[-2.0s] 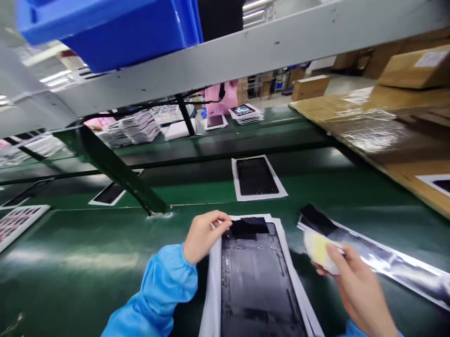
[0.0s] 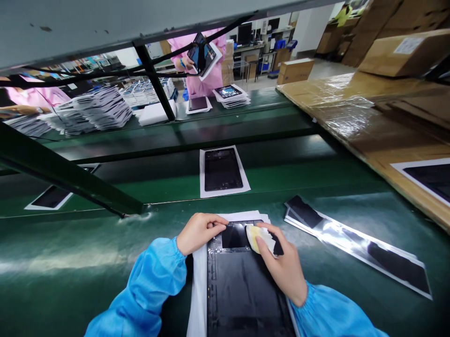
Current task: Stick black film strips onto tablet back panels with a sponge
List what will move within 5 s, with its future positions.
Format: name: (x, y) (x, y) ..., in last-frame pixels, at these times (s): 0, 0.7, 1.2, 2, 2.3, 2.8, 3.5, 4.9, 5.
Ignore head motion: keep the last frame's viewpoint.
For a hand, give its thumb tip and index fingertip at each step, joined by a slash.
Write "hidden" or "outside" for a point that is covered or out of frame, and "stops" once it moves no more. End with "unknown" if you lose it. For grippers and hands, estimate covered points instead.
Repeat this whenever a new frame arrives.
left hand: (223, 226)/(228, 225) (224, 226)/(228, 226) (224, 226)/(228, 225) (223, 227)/(229, 226) (224, 229)/(229, 225) (223, 230)/(229, 225) (226, 239)/(227, 233) (219, 253)/(228, 245) (219, 252)/(228, 246)

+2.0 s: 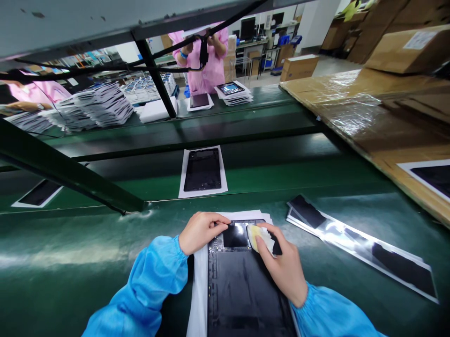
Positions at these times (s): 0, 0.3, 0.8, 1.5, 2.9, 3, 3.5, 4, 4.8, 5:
yellow and white sponge: (262, 239) (262, 239) (262, 238) (261, 238) (258, 241) (270, 239) (289, 263) (292, 269) (306, 274) (303, 289)
black tablet back panel on white sheet: (247, 286) (247, 286) (247, 286) (247, 286) (247, 286) (247, 286) (247, 286) (241, 286) (251, 307) (253, 308)
black film strip: (238, 235) (238, 235) (238, 235) (238, 235) (240, 232) (240, 232) (240, 232) (235, 234) (240, 244) (243, 244)
left hand: (224, 225)/(230, 225) (226, 228)/(230, 224) (224, 229)/(230, 224) (228, 238)/(228, 232) (220, 252)/(229, 244) (221, 251)/(229, 244) (243, 220)/(242, 221) (237, 220)/(236, 225) (250, 225)/(251, 231) (251, 226)/(252, 231)
right hand: (261, 235)/(257, 228) (262, 235)/(258, 228) (261, 236)/(258, 228) (259, 236)/(257, 228) (263, 237)/(257, 228) (271, 239)/(266, 228) (288, 258)/(282, 250) (293, 265)/(279, 247) (317, 270)/(294, 254) (310, 286)/(288, 268)

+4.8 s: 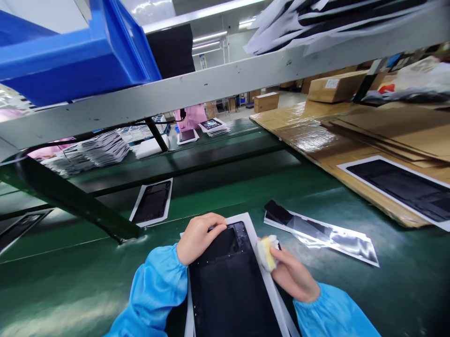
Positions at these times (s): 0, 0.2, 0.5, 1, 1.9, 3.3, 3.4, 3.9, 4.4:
yellow and white sponge: (267, 253) (265, 264) (247, 276) (246, 273) (273, 243) hidden hidden (280, 240) (279, 248)
black tablet back panel on white sheet: (229, 286) (230, 286) (228, 290) (229, 291) (251, 271) (282, 167) (282, 167) (275, 173) (275, 173)
black film strip: (222, 243) (224, 244) (224, 248) (226, 247) (251, 221) hidden hidden hidden hidden
left hand: (225, 223)/(227, 229) (226, 224)/(229, 229) (232, 233)/(228, 230) (231, 233)/(231, 224) (229, 257)/(229, 238) (293, 162)/(287, 161) (294, 165)/(287, 163) (291, 217)/(292, 205) (290, 237)/(293, 219)
right hand: (271, 245)/(261, 241) (266, 257)/(257, 253) (247, 273)/(241, 270) (245, 269)/(241, 264) (275, 235)/(267, 230) (282, 235)/(278, 235) (282, 236)/(278, 236) (283, 237)/(278, 238) (278, 245)/(274, 242)

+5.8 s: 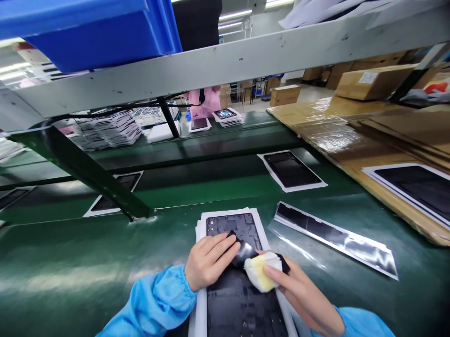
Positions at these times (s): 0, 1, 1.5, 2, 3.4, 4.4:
yellow and white sponge: (263, 271) (274, 219) (252, 222) (251, 224) stops
black film strip: (243, 252) (231, 222) (231, 225) (232, 226) stops
left hand: (228, 254)/(241, 246) (215, 214)/(217, 214) (220, 217)/(223, 218) (221, 218)/(224, 219) (221, 221)/(224, 219) (221, 224)/(225, 220)
right hand: (266, 262)/(254, 252) (271, 213)/(269, 215) (250, 218)/(250, 213) (251, 220)/(250, 216) (247, 222)/(246, 218) (247, 222)/(247, 218)

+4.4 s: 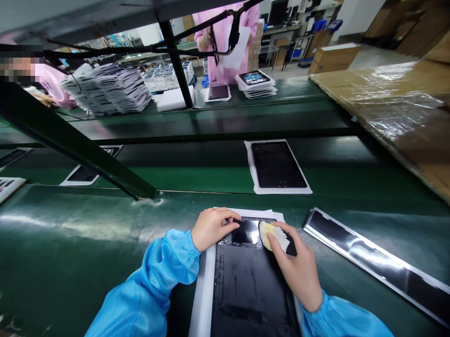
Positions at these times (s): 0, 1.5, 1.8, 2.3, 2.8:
yellow and white sponge: (274, 237) (275, 231) (278, 235) (323, 263) (301, 281)
left hand: (235, 224)/(240, 220) (230, 246)/(237, 241) (230, 245)/(236, 241) (241, 228)/(244, 220) (249, 215)/(246, 217)
right hand: (272, 234)/(271, 226) (272, 228)/(268, 220) (273, 234)/(268, 224) (323, 255)/(315, 256) (305, 276)/(293, 260)

